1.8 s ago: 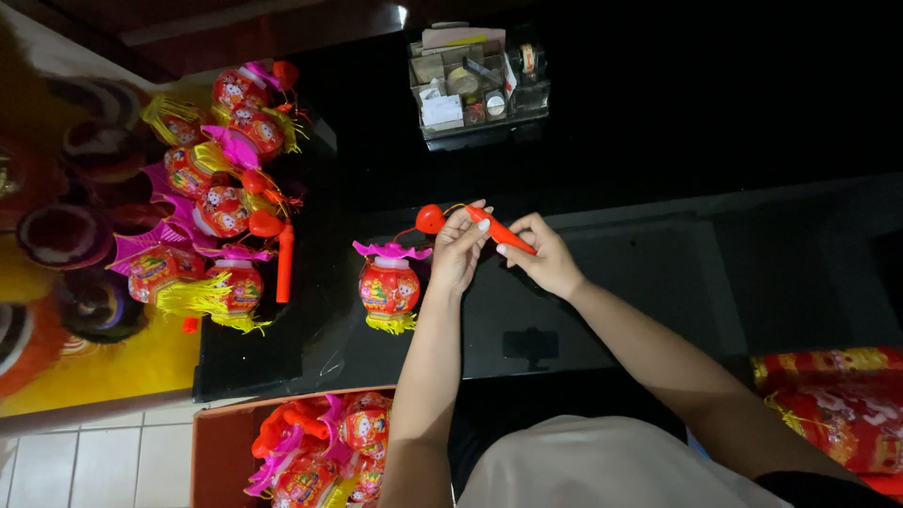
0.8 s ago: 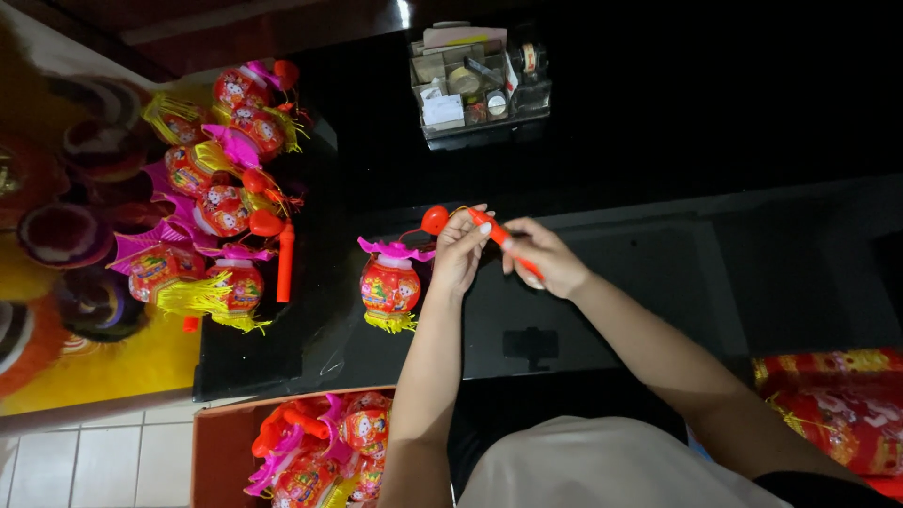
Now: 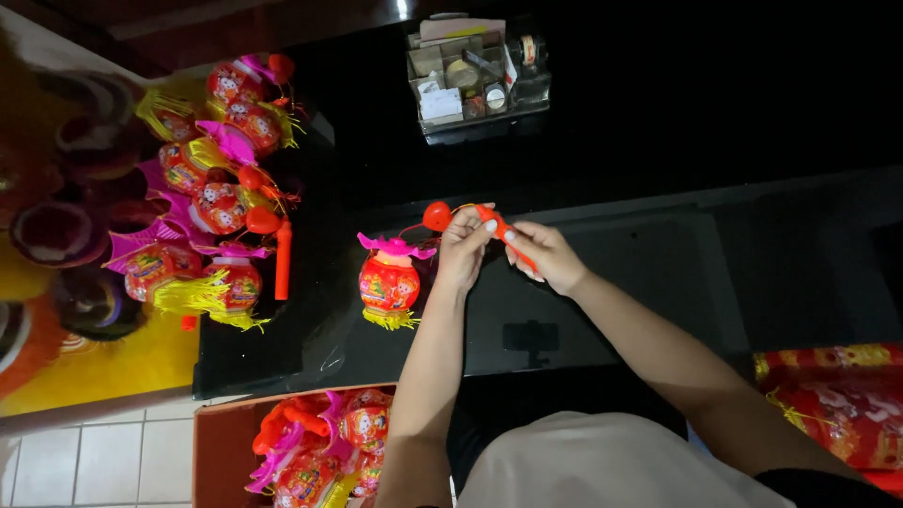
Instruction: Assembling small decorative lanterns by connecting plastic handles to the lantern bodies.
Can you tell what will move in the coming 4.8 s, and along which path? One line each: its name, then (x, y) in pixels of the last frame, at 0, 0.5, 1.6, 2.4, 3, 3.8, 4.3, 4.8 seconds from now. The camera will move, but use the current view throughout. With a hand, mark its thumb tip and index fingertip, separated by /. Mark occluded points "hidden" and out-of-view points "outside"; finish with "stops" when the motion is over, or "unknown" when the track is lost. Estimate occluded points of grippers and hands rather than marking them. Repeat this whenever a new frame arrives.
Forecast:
red lantern with pink top and yellow tassel: (389, 282) (389, 282) (422, 265) (475, 255) (482, 249) (488, 229) (472, 265) (496, 256)
red plastic lantern handle: (506, 237) (512, 241) (525, 233) (528, 233) (526, 238) (534, 232) (515, 264) (539, 227)
left hand: (496, 225)/(490, 209) (498, 225)/(497, 202) (446, 253)/(407, 238) (438, 239)/(477, 235) (469, 262)/(468, 225) (461, 256)/(467, 235) (463, 269)/(462, 237) (471, 271)/(478, 230)
right hand: (509, 234)/(500, 237) (508, 231)/(499, 233) (516, 224)/(512, 224) (529, 209)/(515, 219) (526, 219)/(509, 215) (534, 215)/(511, 198) (514, 267)/(498, 253) (551, 206)/(515, 205)

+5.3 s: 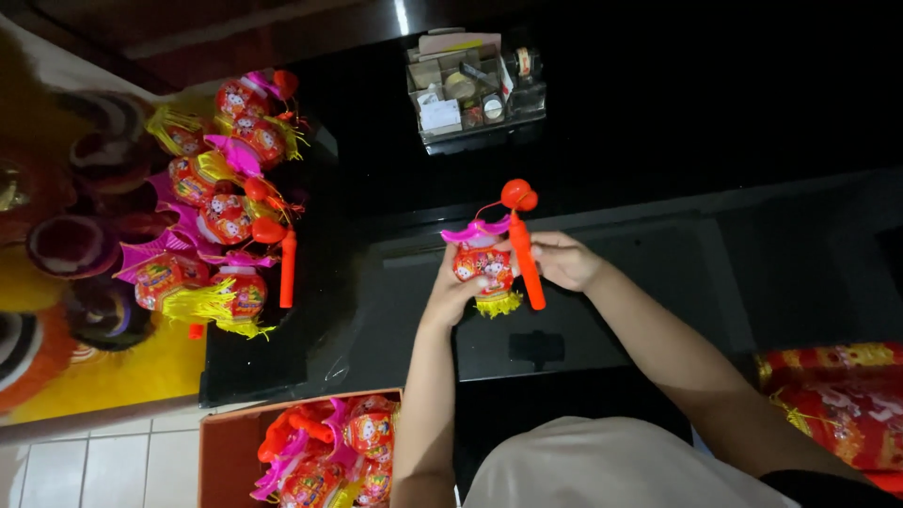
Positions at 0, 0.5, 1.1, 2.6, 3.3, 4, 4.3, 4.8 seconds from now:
red lantern with pink top and yellow tassel: (484, 267) (449, 256) (489, 259) (395, 267) stops
red plastic lantern handle: (526, 262) (552, 220) (533, 229) (542, 244) (501, 228) (514, 228) stops
left hand: (487, 280)/(473, 235) (418, 265)/(447, 241) (496, 293)/(481, 241) (521, 222)/(521, 201) (487, 218)/(492, 204) stops
right hand: (530, 249)/(506, 244) (561, 199)/(532, 198) (536, 240)/(527, 218) (543, 229)/(525, 227) (526, 240)/(518, 249) (528, 239)/(532, 226) (536, 235)/(540, 239) (538, 232)/(539, 240)

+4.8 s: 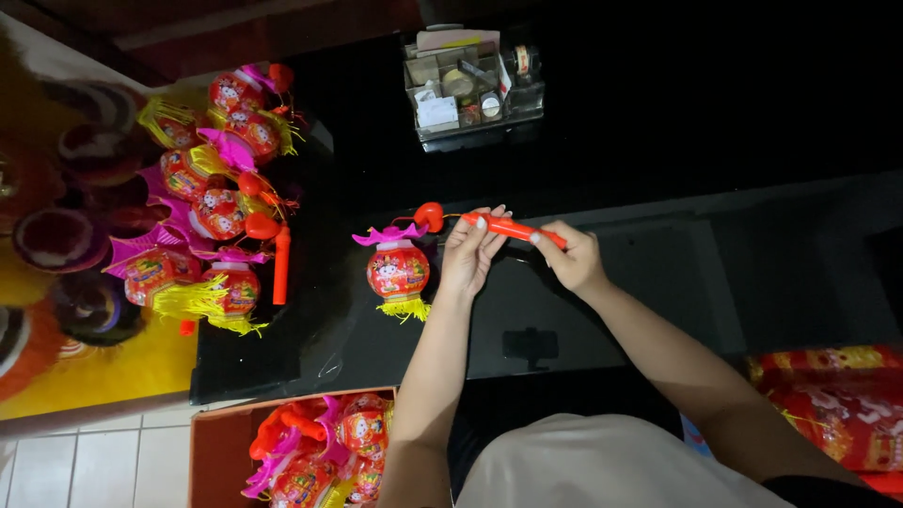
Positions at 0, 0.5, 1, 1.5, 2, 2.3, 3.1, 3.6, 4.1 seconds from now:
red plastic lantern handle: (515, 230) (514, 233) (518, 233) (505, 244) (486, 281) (495, 235) stops
left hand: (484, 220)/(488, 207) (484, 220)/(488, 209) (484, 219)/(490, 211) (459, 210)/(475, 210) (449, 211)/(465, 205) (472, 209)/(494, 213) stops
right hand: (535, 235)/(536, 243) (529, 244)/(525, 237) (532, 240)/(534, 233) (516, 258)/(511, 256) (495, 289)/(481, 294) (488, 236)/(505, 239) (483, 254)/(479, 220) (483, 259)/(484, 212) (488, 250)/(477, 216)

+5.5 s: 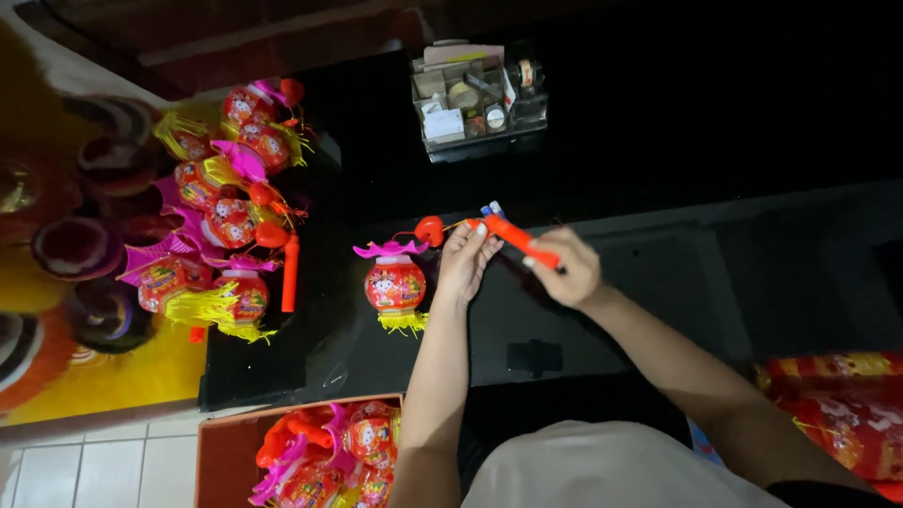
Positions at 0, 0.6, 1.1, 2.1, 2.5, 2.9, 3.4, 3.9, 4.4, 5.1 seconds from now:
red plastic lantern handle: (515, 238) (492, 242) (498, 239) (502, 241) (504, 243) (504, 244) (505, 245) (509, 245) stops
left hand: (483, 227)/(486, 223) (464, 223)/(468, 215) (473, 224)/(473, 213) (476, 225)/(476, 213) (476, 224)/(476, 212) (477, 225)/(476, 214) (480, 227)/(478, 215) (487, 234)/(486, 216) (490, 240)/(491, 219) (440, 282)/(381, 240)
right hand: (526, 259)/(527, 242) (513, 263)/(516, 263) (524, 256)/(525, 242) (520, 257)/(527, 256) (518, 263)/(527, 246) (512, 268)/(522, 243) (514, 264)/(522, 243) (515, 264)/(520, 246) (512, 268)/(517, 244) (529, 258)/(525, 254)

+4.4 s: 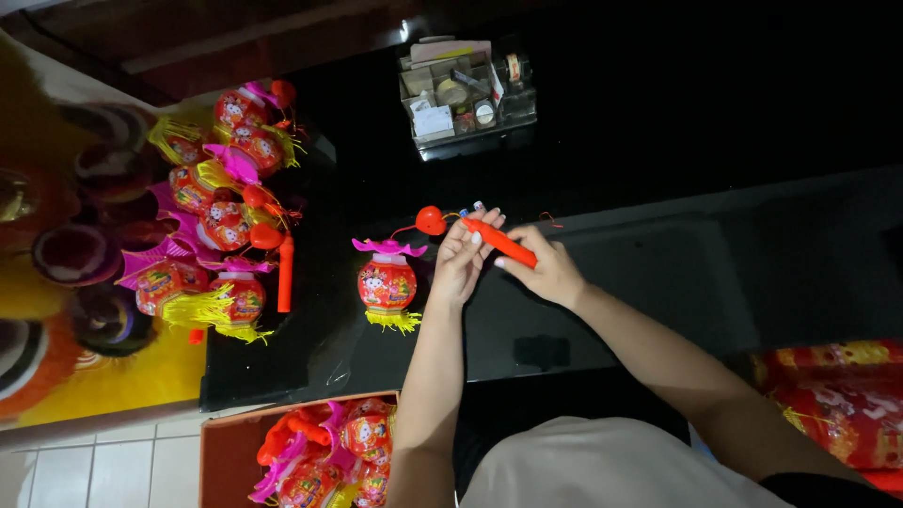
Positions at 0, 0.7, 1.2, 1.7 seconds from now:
red lantern with pink top and yellow tassel: (387, 284) (391, 281) (432, 282) (464, 280)
red plastic lantern handle: (501, 243) (506, 242) (526, 230) (515, 253)
left hand: (480, 235)/(481, 214) (429, 279)/(370, 237) (406, 274)/(427, 271) (472, 317)/(439, 269)
right hand: (503, 262)/(507, 238) (519, 252)/(516, 248) (532, 228)/(518, 231) (524, 272)/(510, 256)

